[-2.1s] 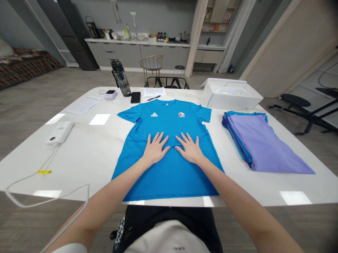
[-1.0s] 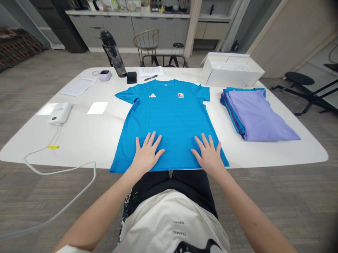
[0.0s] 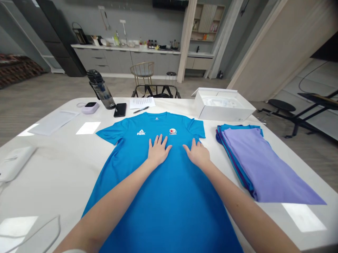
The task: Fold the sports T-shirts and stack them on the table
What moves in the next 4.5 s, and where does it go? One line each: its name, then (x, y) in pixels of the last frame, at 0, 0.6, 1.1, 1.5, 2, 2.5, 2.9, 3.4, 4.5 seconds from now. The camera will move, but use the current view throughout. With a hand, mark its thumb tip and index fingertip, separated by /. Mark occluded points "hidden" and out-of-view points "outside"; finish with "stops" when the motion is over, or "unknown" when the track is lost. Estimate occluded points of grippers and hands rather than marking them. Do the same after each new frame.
blue sports T-shirt: (158, 165) (162, 156) (162, 155) (163, 150) (151, 159) (151, 157) (151, 159) (153, 164) (150, 173)
left hand: (171, 144)/(167, 136) (176, 115)/(176, 112) (174, 114)/(175, 114) (169, 106)/(170, 107) (165, 127)/(160, 126) (153, 114)/(152, 115) (153, 128)/(153, 122) (159, 135)/(158, 128) (168, 172)/(175, 169)
right hand: (183, 145)/(192, 139) (201, 120)/(202, 119) (206, 119)/(207, 122) (173, 100)/(174, 104) (179, 116)/(173, 114) (172, 109)/(172, 111) (166, 117)/(166, 114) (163, 136)/(163, 130) (178, 170)/(180, 170)

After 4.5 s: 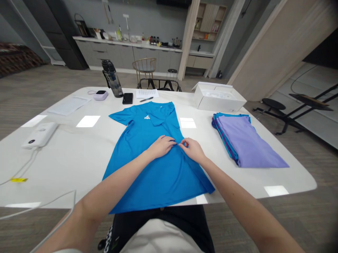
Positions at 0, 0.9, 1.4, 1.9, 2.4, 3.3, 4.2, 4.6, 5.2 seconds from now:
blue sports T-shirt: (156, 148) (155, 153) (150, 152) (150, 150) (149, 147) (154, 142) (150, 141) (145, 137) (159, 137)
left hand: (172, 146)/(177, 144) (182, 165)/(187, 163) (165, 190)/(170, 190) (171, 197)/(171, 190) (162, 150)/(165, 149) (152, 110)/(150, 110) (117, 114)/(114, 116) (119, 98)/(117, 100) (163, 113)/(161, 112)
right hand: (180, 144)/(181, 145) (192, 180)/(196, 188) (181, 191)/(182, 190) (183, 190)/(189, 191) (171, 147)/(173, 148) (170, 104)/(171, 101) (137, 105)/(134, 102) (136, 103)/(135, 103) (164, 103)/(167, 106)

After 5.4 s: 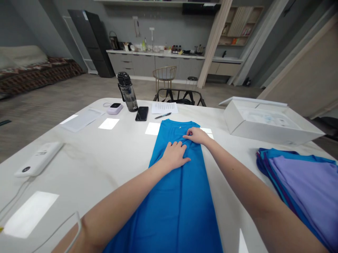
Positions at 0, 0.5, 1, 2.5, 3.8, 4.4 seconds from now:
blue sports T-shirt: (174, 179) (180, 185) (176, 195) (180, 243) outside outside
left hand: (189, 156)/(184, 150) (196, 140)/(195, 141) (174, 172)/(171, 165) outside outside outside
right hand: (183, 136)/(187, 137) (190, 127)/(191, 127) (182, 157)/(176, 154) (171, 212)/(167, 203) outside outside

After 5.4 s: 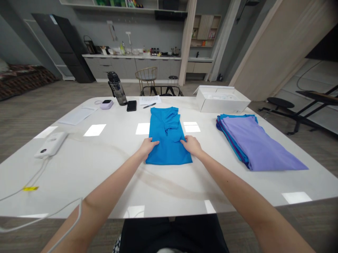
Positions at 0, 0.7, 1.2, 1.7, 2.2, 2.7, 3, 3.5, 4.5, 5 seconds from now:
blue sports T-shirt: (168, 136) (165, 117) (165, 119) (165, 122) (165, 122) (165, 121) (166, 124) (170, 155) (175, 152) (297, 160)
left hand: (161, 140)/(159, 140) (156, 102)/(158, 102) (157, 104)/(156, 99) (163, 112)/(162, 110) (166, 125)/(165, 120) (156, 137)/(157, 134) (150, 141)/(155, 141) (158, 171)/(159, 168) (163, 127)/(164, 127) (270, 121)/(267, 119)
right hand: (180, 139)/(183, 141) (177, 102)/(176, 105) (174, 104)/(175, 102) (167, 110)/(169, 108) (167, 124)/(167, 120) (179, 136)/(178, 133) (184, 139)/(181, 140) (192, 172)/(191, 170) (197, 132)/(197, 130) outside

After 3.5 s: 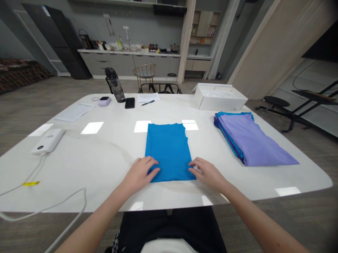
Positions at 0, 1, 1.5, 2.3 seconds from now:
blue sports T-shirt: (168, 150) (173, 147) (288, 153) (244, 132)
left hand: (156, 166)/(158, 163) (162, 123)/(162, 123) (264, 116)/(262, 114) (214, 111)/(210, 108)
right hand: (190, 167)/(188, 166) (195, 129)/(195, 127) outside unknown

